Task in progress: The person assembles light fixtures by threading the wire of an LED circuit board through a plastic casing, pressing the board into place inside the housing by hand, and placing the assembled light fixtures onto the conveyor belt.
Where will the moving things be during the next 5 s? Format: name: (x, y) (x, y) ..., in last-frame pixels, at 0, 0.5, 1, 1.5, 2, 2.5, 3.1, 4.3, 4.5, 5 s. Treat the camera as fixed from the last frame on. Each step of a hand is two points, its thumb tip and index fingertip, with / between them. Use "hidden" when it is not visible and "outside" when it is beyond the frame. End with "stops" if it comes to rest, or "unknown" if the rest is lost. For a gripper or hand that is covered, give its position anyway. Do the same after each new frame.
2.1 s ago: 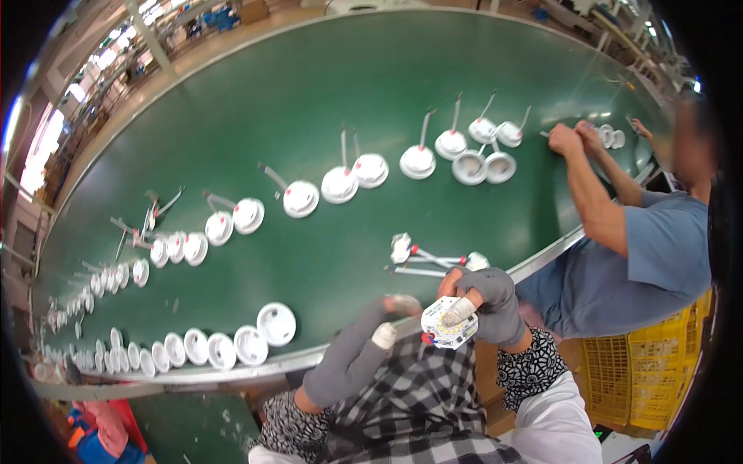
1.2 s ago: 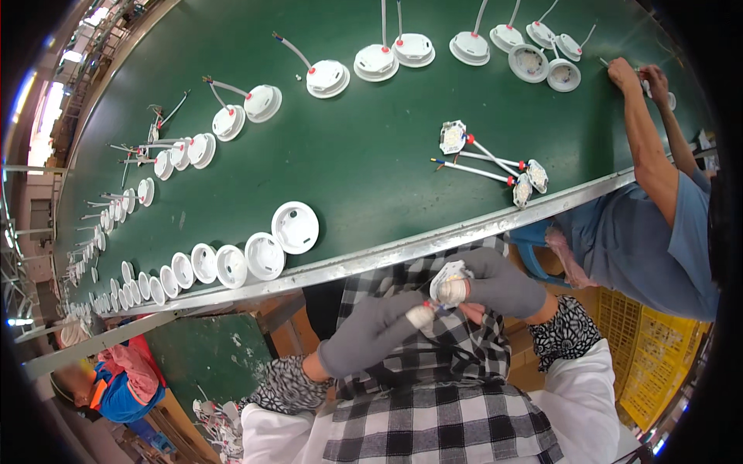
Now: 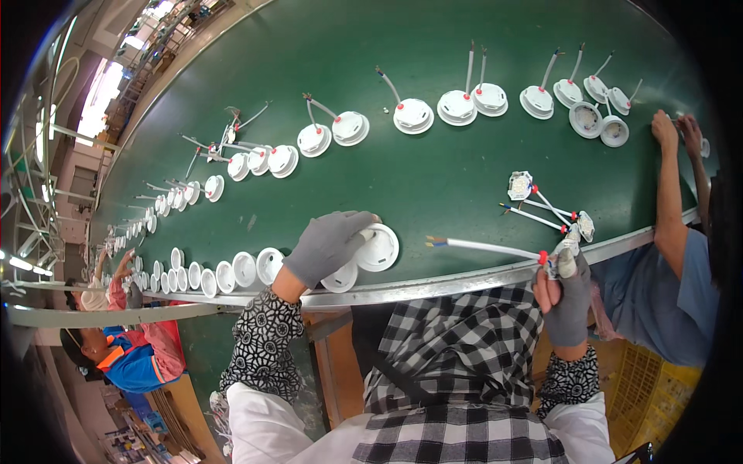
LED circuit board with white wire: (565, 254) (520, 270) (571, 296) (521, 343) (447, 332) (428, 331) (426, 348) hidden hidden (424, 368)
round white plastic casing: (376, 247) (480, 308) (437, 311) (419, 300) (430, 316) (427, 322) (427, 339) (446, 385) (444, 367) (423, 367)
left hand: (369, 234)/(374, 219) (468, 346)/(468, 280) (456, 344)/(430, 283) (432, 318)/(402, 278) (430, 331)/(414, 293) (432, 335)/(421, 306) (399, 352)/(406, 334) (426, 391)/(431, 388) (423, 387)/(427, 367) (423, 402)/(431, 346)
right hand: (562, 253)/(550, 263) (505, 272)/(505, 265) (558, 303)/(560, 283) (496, 350)/(509, 339) (443, 346)/(447, 324) (430, 348)/(454, 282) (424, 367)/(443, 306) (447, 408)/(435, 372) (439, 392)/(437, 353) (449, 386)/(442, 362)

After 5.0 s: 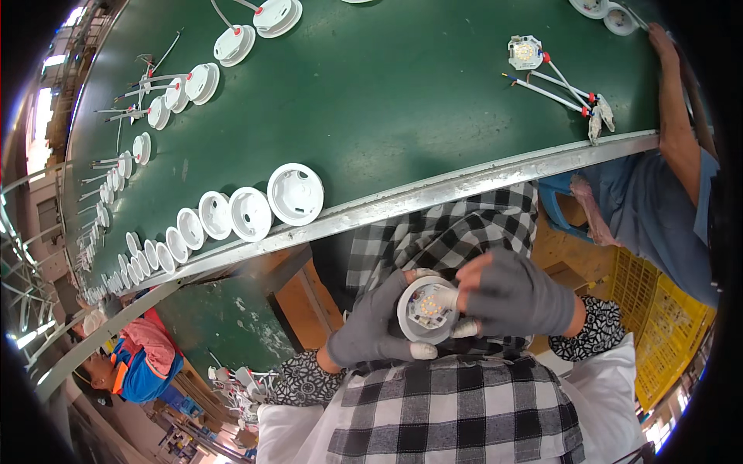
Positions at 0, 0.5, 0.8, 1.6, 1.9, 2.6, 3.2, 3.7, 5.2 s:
LED circuit board with white wire: (428, 309) (424, 322) (420, 319) (425, 324) (413, 308) (402, 294) (402, 300) (404, 313) hidden
round white plastic casing: (428, 310) (424, 319) (425, 314) (426, 325) (418, 305) (409, 296) (410, 301) (412, 315) outside
LED circuit board with white wire: (525, 52) (525, 52) (525, 52) (525, 52) (525, 52) (525, 52) (525, 52) (525, 52) (460, 87)
left hand: (436, 354)/(431, 276) (424, 368)/(423, 282) (427, 367)/(421, 279) (418, 326)/(424, 299) (424, 320)/(420, 278) (424, 337)/(405, 257) (429, 339)/(397, 271) (431, 347)/(401, 282) (469, 261)/(451, 205)
right hand: (464, 326)/(451, 298) (456, 339)/(444, 329) (453, 339)/(443, 322) (442, 317)/(417, 288) (425, 311)/(412, 294) (420, 302)/(402, 275) (415, 297)/(407, 283) (409, 306)/(401, 292) (515, 123)/(517, 101)

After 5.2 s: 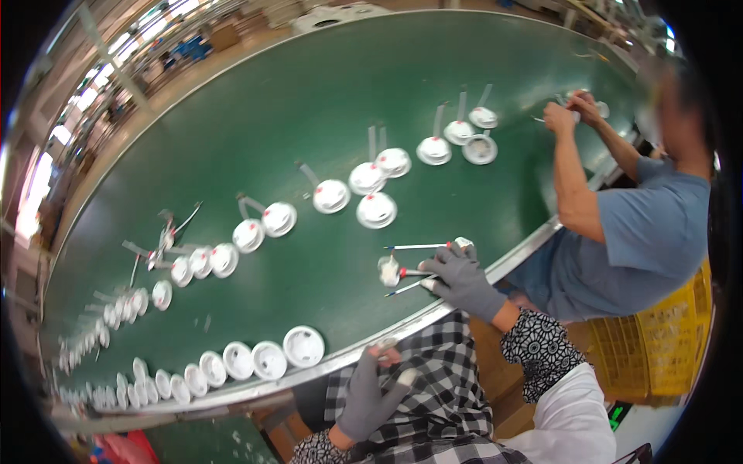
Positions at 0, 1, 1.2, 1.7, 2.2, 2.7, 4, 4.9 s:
LED circuit board with white wire: (389, 271) (356, 331) (354, 338) (385, 360) (410, 333) (454, 292) (433, 357) (370, 394)
round white plastic casing: (303, 346) (303, 346) (303, 346) (303, 346) (303, 346) (303, 346) (310, 377) (298, 381)
left hand: (407, 373)/(387, 344) (344, 373)/(346, 358) (342, 384)/(355, 372) (359, 389)/(371, 387) (332, 391)/(323, 379) (311, 401)/(313, 392) (338, 393)/(297, 363) (308, 384)/(275, 374)
right hand: (428, 283)/(428, 268) (347, 323)/(345, 334) (343, 340)/(354, 361) (368, 364)/(380, 378) (398, 330)/(394, 344) (434, 310)/(426, 315) (411, 368)/(406, 352) (358, 396)/(358, 388)

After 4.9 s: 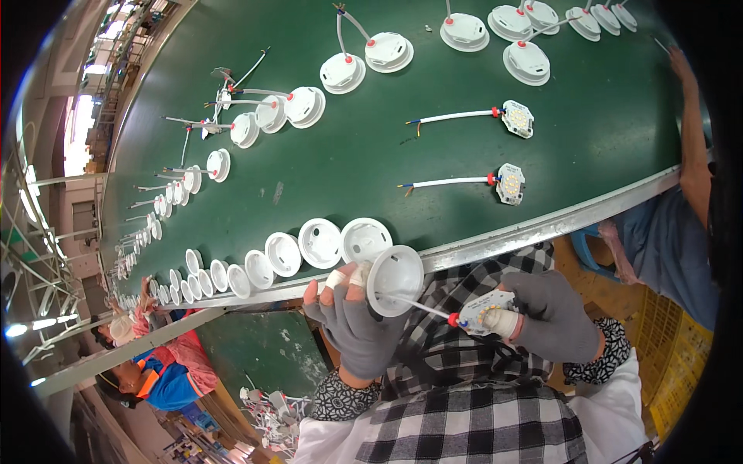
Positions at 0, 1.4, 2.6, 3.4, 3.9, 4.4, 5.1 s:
LED circuit board with white wire: (485, 312) (429, 328) hidden (433, 358) (432, 365) (424, 363) (422, 360)
round white plastic casing: (395, 281) (428, 325) (458, 359) (431, 359) (430, 365) (424, 360) (423, 362)
left hand: (404, 284)/(365, 271) (395, 336)/(402, 324) (445, 373)/(447, 370) (441, 398)/(436, 329) (438, 409)/(434, 333) (436, 403)/(430, 331) (411, 364)/(426, 329)
right hand: (486, 324)/(482, 308) (432, 357)/(442, 284) (466, 384)/(449, 342) (464, 371)/(453, 357) (457, 367)/(453, 360) (449, 379)/(436, 367) (454, 368)/(444, 363)

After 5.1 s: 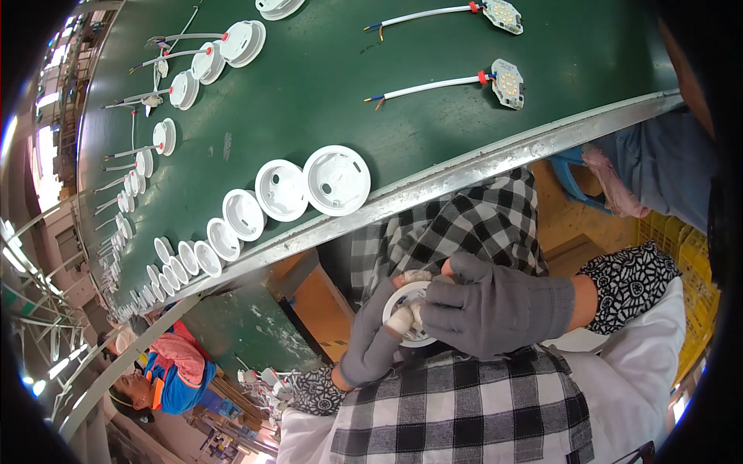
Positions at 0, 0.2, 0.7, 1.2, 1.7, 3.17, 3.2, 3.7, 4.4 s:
LED circuit board with white wire: (414, 311) (412, 315) (422, 317) (427, 321) (413, 302) hidden hidden hidden hidden
round white plastic casing: (413, 313) (410, 314) (422, 318) (429, 321) (415, 303) outside stops
LED circuit board with white wire: (503, 15) (503, 15) (503, 15) (503, 15) (503, 15) hidden hidden (521, 15) (426, 222)
left hand: (402, 317)/(413, 274) (400, 309)/(413, 276) (429, 348)/(425, 279) (442, 358)/(429, 283) (434, 341)/(411, 266) (467, 283)/(429, 234) (455, 278)/(415, 232) (463, 273)/(442, 217) (392, 267)/(390, 227)
right hand: (452, 315)/(440, 310) (455, 323)/(431, 307) (427, 316)/(420, 294) (420, 320)/(421, 312) (420, 310)/(412, 298) outside outside (512, 26)/(519, 8) (432, 219)/(432, 214)

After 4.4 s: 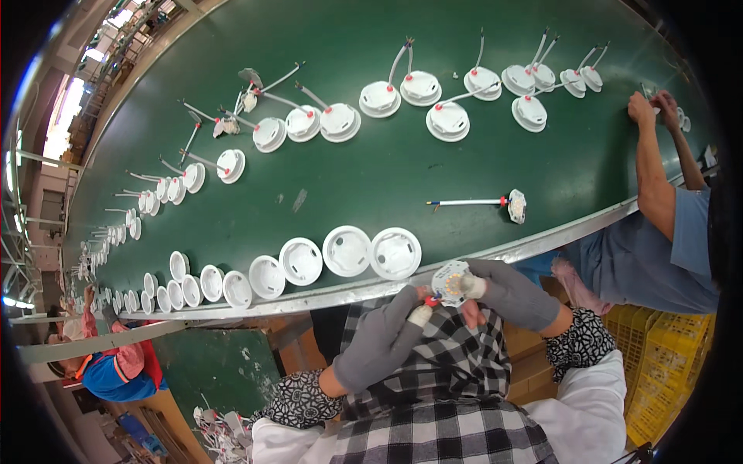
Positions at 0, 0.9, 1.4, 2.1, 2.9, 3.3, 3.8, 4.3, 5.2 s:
LED circuit board with white wire: (453, 283) (499, 287) (522, 241) (461, 294) (441, 327) (384, 327) (366, 335) (377, 344) (397, 363)
round white plastic casing: (395, 253) (395, 253) (404, 258) (420, 312) (350, 308) (365, 322) (362, 335) (371, 335) (379, 363)
left hand: (421, 314)/(422, 289) (376, 357)/(387, 339) (391, 251)/(406, 232) (429, 354)/(404, 285) (368, 320)/(329, 285) (374, 331)/(350, 299) (380, 351)/(358, 310) (356, 351)/(353, 317) (368, 381)/(372, 373)
right hand: (457, 282)/(450, 284) (499, 279)/(490, 278) (518, 240)/(506, 232) (433, 300)/(437, 288) (434, 344)/(441, 325) (391, 347)/(389, 318) (368, 363)/(374, 319) (376, 356)/(390, 298) (403, 397)/(396, 323)

